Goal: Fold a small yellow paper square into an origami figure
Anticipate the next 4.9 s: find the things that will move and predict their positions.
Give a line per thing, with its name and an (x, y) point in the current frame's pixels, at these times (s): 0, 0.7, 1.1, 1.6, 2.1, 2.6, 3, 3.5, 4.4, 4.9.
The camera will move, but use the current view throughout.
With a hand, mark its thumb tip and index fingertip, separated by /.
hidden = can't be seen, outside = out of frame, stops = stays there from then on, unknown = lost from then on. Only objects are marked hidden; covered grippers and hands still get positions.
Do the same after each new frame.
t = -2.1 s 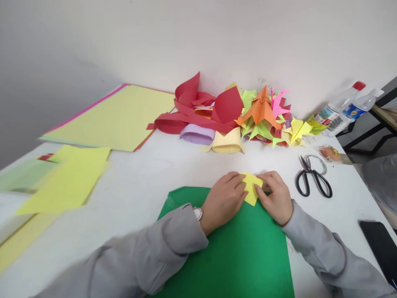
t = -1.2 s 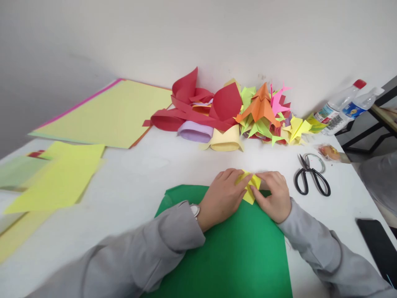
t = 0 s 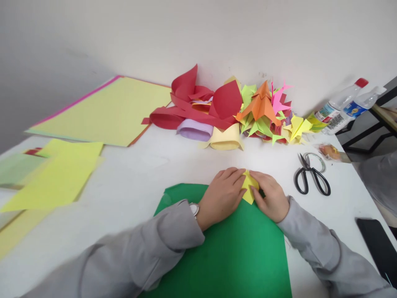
right hand: (254, 186)/(248, 173) (256, 188)/(254, 170) (252, 195)/(243, 188) (255, 195)/(246, 189) (257, 195)/(248, 193) (257, 195)/(248, 192) (256, 197)/(247, 193) (254, 198)/(247, 193) (253, 199)/(245, 193) (253, 199)/(245, 195)

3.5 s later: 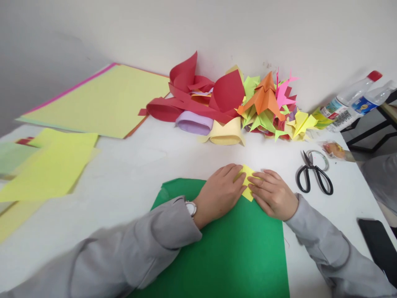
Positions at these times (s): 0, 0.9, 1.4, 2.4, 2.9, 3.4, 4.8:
left hand: (245, 185)/(246, 178) (242, 185)/(249, 176) (244, 186)/(249, 177) (244, 186)/(248, 176) (244, 187)/(249, 178) (240, 193)/(245, 188) (240, 200)/(249, 192)
right hand: (254, 195)/(247, 190) (253, 196)/(245, 190) (253, 196)/(245, 192) (254, 196)/(247, 193) (254, 195)/(245, 193) (254, 195)/(247, 193) (253, 184)/(244, 175)

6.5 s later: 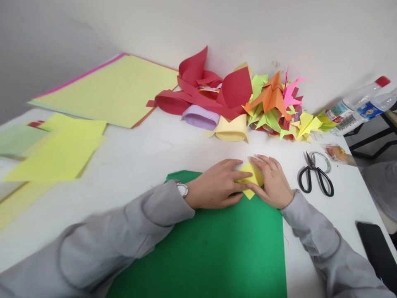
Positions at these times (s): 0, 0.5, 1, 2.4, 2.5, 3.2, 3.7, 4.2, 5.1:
left hand: (242, 195)/(248, 191) (242, 194)/(249, 191) (243, 194)/(250, 190) (243, 194)/(249, 190) (243, 194)/(249, 190) (243, 194)/(249, 190) (243, 194)/(247, 191) (244, 194)/(246, 191) (243, 186)/(251, 185)
right hand: (247, 185)/(251, 160) (249, 187)/(250, 169) (250, 191)/(248, 174) (255, 202)/(256, 199) (256, 201)/(257, 199) (252, 190)/(252, 182) (246, 187)/(250, 171) (243, 184)/(248, 165) (254, 181)/(262, 179)

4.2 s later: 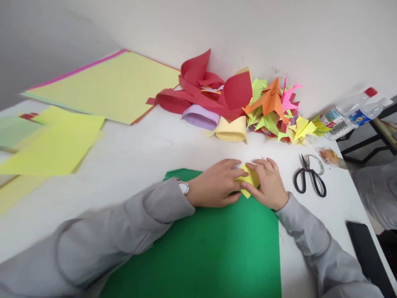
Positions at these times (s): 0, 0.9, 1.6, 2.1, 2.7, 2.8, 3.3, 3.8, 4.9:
small folded yellow paper: (247, 180) (247, 182) (247, 181) (246, 181) (246, 180) (247, 181) (247, 182) (247, 189) (249, 188)
left hand: (241, 193)/(244, 190) (241, 185)/(249, 185) (255, 181)/(247, 165) (255, 180)/(246, 164) (255, 186)/(246, 162) (255, 185)/(246, 162) (255, 186)/(247, 163) (255, 183)/(248, 170) (252, 180)/(247, 166)
right hand: (241, 184)/(246, 166) (251, 182)/(259, 179) (254, 186)/(259, 177) (252, 189)/(254, 181) (253, 191)/(255, 181) (253, 191)/(255, 180) (254, 188)/(256, 182) (257, 183)/(258, 189) (255, 183)/(254, 185)

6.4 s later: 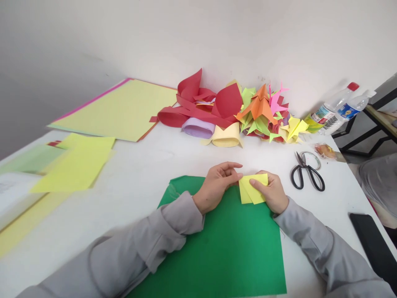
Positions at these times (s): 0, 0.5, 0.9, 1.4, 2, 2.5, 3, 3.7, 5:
small folded yellow paper: (253, 189) (253, 186) (250, 187) (246, 186) (244, 188) (244, 189) (243, 188) (245, 187) (250, 184)
left hand: (245, 173)/(244, 168) (246, 177)/(243, 171) (249, 182)/(246, 172) (248, 181)/(246, 172) (249, 181)/(245, 171) (249, 182)/(246, 173) (249, 182)/(246, 172) (249, 181)/(246, 170) (244, 174)/(241, 167)
right hand: (249, 180)/(254, 185) (249, 181)/(249, 181) (248, 183)/(246, 183) (251, 180)/(257, 187) (253, 177)/(256, 186) (252, 179)/(253, 186) (251, 179)/(252, 185) (250, 180)/(254, 186) (255, 176)/(258, 181)

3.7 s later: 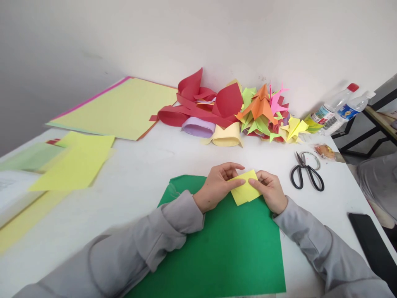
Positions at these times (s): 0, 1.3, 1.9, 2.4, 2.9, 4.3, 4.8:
small folded yellow paper: (244, 187) (250, 184) (251, 182) stops
left hand: (248, 181)/(245, 170) (244, 173)/(241, 167) stops
right hand: (250, 180)/(253, 186) (255, 175)/(257, 181) (257, 174)/(258, 180) (249, 182)/(247, 177) (251, 179)/(249, 176) stops

